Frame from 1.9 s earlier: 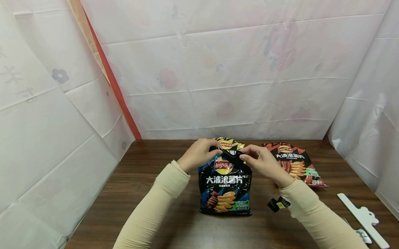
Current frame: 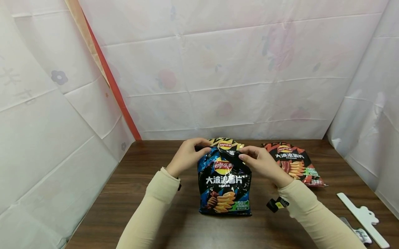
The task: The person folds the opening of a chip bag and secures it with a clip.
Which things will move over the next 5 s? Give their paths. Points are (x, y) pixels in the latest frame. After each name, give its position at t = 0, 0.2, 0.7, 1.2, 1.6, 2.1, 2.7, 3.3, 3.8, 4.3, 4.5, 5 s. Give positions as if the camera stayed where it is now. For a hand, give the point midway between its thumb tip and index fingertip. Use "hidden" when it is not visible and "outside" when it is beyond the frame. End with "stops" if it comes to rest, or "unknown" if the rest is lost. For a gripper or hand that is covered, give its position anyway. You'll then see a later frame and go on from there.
blue chip bag: (224, 183) (224, 183) (224, 183) (225, 183) (225, 183) (225, 183) (224, 182) (224, 182) (221, 183) (216, 180) (213, 179) (205, 177)
black bag clip: (235, 158) (235, 158) (235, 159) (235, 159) (235, 159) (235, 159) (236, 158) (235, 159) (232, 158) (227, 157) (224, 155) (216, 154)
left hand: (207, 147) (202, 145) (194, 157) (200, 174) (204, 183) (204, 183) (204, 182) (204, 182) (202, 180) (196, 179) (193, 178) (185, 175)
right hand: (234, 155) (233, 155) (234, 154) (233, 154) (234, 154) (235, 154) (239, 155) (238, 176) (233, 177) (228, 175) (225, 173) (216, 173)

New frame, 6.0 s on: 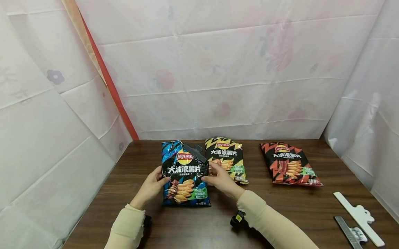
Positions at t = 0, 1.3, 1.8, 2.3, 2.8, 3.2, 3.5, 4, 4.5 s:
blue chip bag: (185, 174) (175, 167) (174, 164) (173, 163) stops
black bag clip: (196, 151) (186, 146) (185, 145) (184, 144) (183, 143) (183, 145) stops
left hand: (164, 171) (154, 163) (154, 161) (153, 159) (152, 156) stops
right hand: (197, 171) (188, 161) (187, 159) stops

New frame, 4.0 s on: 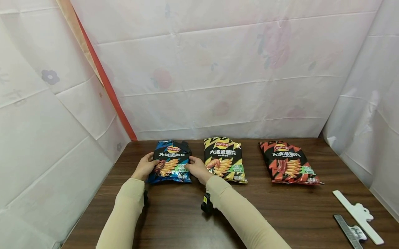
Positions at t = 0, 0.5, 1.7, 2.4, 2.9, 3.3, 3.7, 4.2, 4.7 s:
left hand: (150, 157) (150, 154) (186, 151) (196, 154) (199, 157) stops
right hand: (181, 161) (183, 160) (228, 143) (240, 151) (237, 155) stops

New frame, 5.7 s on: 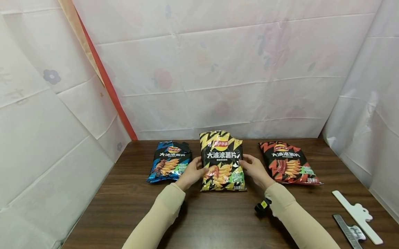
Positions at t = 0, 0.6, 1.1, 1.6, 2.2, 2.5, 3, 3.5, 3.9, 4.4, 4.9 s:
yellow chip bag: (222, 161) (221, 165) (222, 170) (222, 173) (222, 177) stops
left hand: (200, 163) (200, 167) (199, 171) (199, 174) (199, 178) (199, 179) (200, 179) (199, 179) (199, 181) (196, 179) (191, 162)
right hand: (236, 158) (236, 161) (237, 165) (238, 169) (239, 172) (239, 172) (241, 162) (238, 158) stops

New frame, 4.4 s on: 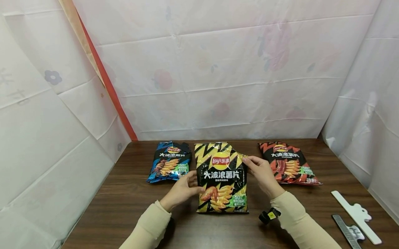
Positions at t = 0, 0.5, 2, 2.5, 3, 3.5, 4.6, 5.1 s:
left hand: (196, 179) (191, 163) (216, 132) (221, 142) (220, 148) stops

